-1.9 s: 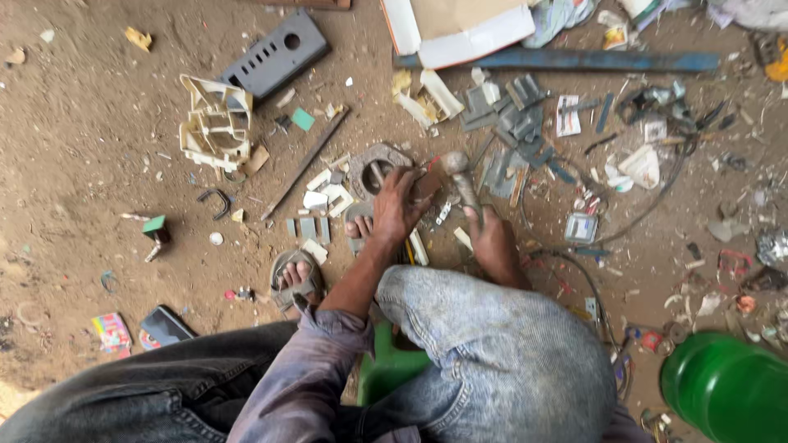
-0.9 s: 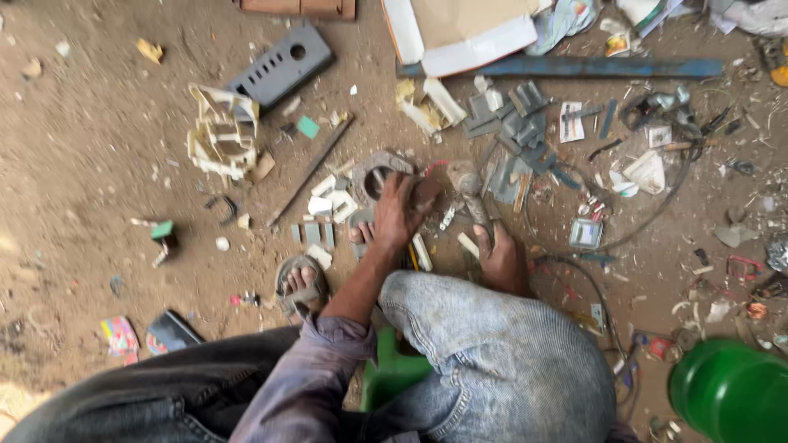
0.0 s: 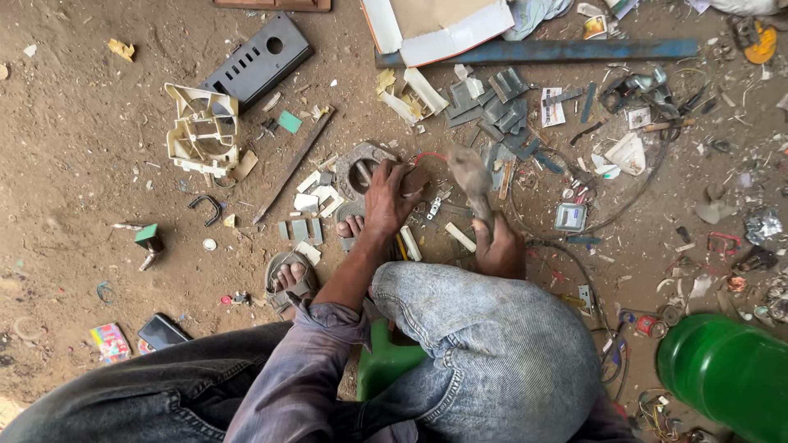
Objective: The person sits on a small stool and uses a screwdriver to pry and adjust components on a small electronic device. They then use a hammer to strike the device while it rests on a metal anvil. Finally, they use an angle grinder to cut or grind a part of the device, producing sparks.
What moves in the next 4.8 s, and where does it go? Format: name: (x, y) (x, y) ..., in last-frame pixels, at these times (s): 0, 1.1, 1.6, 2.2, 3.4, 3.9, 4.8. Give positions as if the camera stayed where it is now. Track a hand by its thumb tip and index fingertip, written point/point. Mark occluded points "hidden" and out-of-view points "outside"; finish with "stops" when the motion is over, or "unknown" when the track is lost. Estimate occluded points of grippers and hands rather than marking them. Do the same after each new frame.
hammer: (477, 197) (449, 201) (462, 205) (450, 205) (443, 199) (464, 211) (470, 188)
small copper-coil transformer with red wires: (414, 181) (405, 195) (408, 196) (408, 184) (404, 178) (400, 184) (350, 133)
left hand: (420, 198)/(408, 171) (412, 208)/(398, 181) (414, 204)/(401, 176) (414, 202)/(402, 174) (416, 199)/(404, 167) (398, 182)/(395, 170) (348, 139)/(336, 118)
right hand: (478, 225)/(483, 224) (451, 219)/(463, 223) (466, 223)/(470, 225) (454, 233)/(460, 235) (454, 221)/(460, 221) (469, 228)/(483, 224) (620, 386)/(643, 413)

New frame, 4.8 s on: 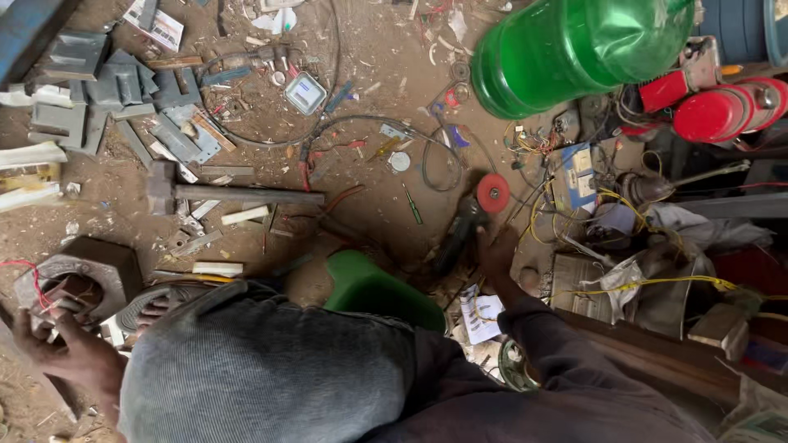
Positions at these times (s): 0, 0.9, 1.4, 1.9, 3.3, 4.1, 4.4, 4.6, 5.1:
small copper-coil transformer with red wires: (70, 302) (146, 288) (146, 288) (146, 288) (143, 294) (144, 288) stops
angle grinder with red disc: (469, 221) (416, 127) (160, 159) (168, 185) (179, 263) (176, 257) (184, 257) (194, 253) (199, 246)
left hand: (68, 313)/(42, 308) (171, 296)/(106, 308) (255, 274)/(223, 230) (152, 321)/(98, 317) (151, 314)/(101, 307) (149, 315)/(101, 306) (153, 312)/(101, 307) stops
right hand: (471, 206)/(504, 203) (417, 168)/(402, 137) (167, 203)/(156, 171) (193, 233)/(176, 192) (228, 289)/(193, 253) (221, 287)/(190, 251) (232, 285)/(195, 243) (241, 280)/(200, 233) (249, 275)/(209, 228)

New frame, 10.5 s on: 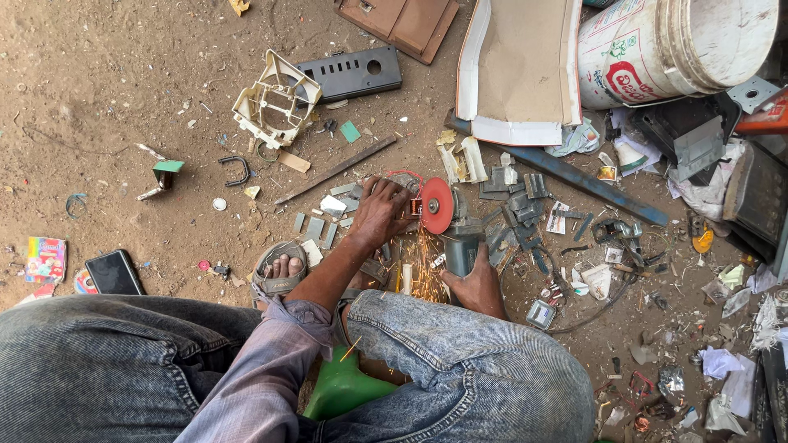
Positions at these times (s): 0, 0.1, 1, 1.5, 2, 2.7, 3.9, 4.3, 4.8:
angle grinder with red disc: (459, 231) (459, 232) (456, 225) (455, 225) (505, 244) (590, 301) outside outside outside
left hand: (410, 227)/(410, 193) (408, 228)/(409, 193) (404, 224)/(406, 191) (401, 221)/(403, 191) (398, 226)/(397, 188) (510, 326)/(544, 321) (395, 138)/(391, 136) (348, 169)/(350, 160) (345, 200)/(342, 176)
right hand: (442, 274)/(473, 246) (443, 276)/(476, 243) (443, 269)/(479, 233) (442, 267)/(477, 232) (477, 272)/(492, 251) (565, 293)/(544, 286) outside outside outside

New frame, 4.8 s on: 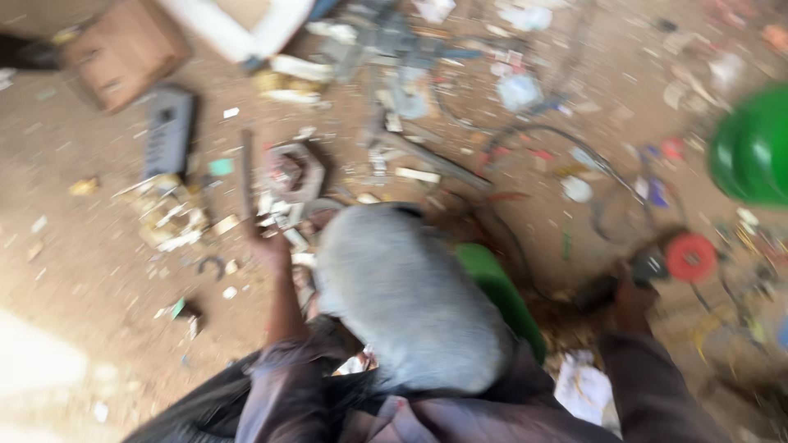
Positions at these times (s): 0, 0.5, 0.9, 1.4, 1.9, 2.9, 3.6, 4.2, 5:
small copper-coil transformer with red wires: (286, 170) (286, 170) (272, 185) (232, 164) (190, 213) (162, 281) (143, 282) (204, 235) (167, 297)
angle grinder with red disc: (643, 267) (618, 273) (625, 288) hidden hidden hidden hidden hidden hidden
yellow and blue screwdriver: (363, 214) (363, 214) (363, 214) (363, 214) (411, 108) (319, 233) (298, 234) (294, 223) (324, 235)
left hand: (273, 215)/(253, 203) (299, 200)/(259, 185) (291, 189)/(265, 187) (207, 175)/(233, 137) (132, 184)/(182, 158) (83, 246)/(141, 216) (64, 262)/(119, 218) (159, 203)/(207, 191) (91, 241)/(172, 230)
right hand: (619, 229)/(631, 237) (656, 203)/(665, 201) (521, 169)/(520, 161) (465, 183)/(463, 172) (461, 125)/(448, 89) (445, 213)/(358, 210) (414, 224)/(325, 218) (430, 196)/(311, 197) (450, 196)/(361, 203)

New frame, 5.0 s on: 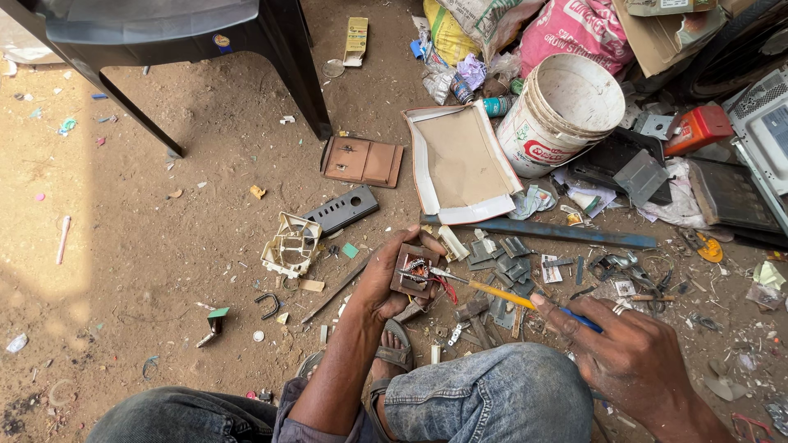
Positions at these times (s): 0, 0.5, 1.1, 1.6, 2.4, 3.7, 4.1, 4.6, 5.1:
small copper-coil transformer with red wires: (415, 271) (417, 267) (423, 279) (434, 278) (440, 290) (429, 273) (435, 292) (436, 294) (435, 286)
yellow and blue screwdriver: (517, 300) (523, 309) (520, 319) (528, 327) (526, 318) (520, 320) (521, 334) (512, 315) (522, 328)
left hand: (412, 227)/(436, 249) (408, 229)/(435, 243) (418, 246)/(441, 257) (427, 251)/(453, 261) (435, 251)/(461, 269) (410, 238)/(441, 246) (427, 247)/(455, 272) (439, 253)/(463, 281) (422, 250)/(452, 267)
right hand: (576, 339)/(540, 302) (593, 346)/(551, 310) (573, 354)/(546, 314) (587, 362)/(562, 331) (603, 350)/(548, 314) (577, 359)/(555, 322) (570, 359)/(541, 329) (594, 336)/(542, 301) (597, 364)/(554, 322)

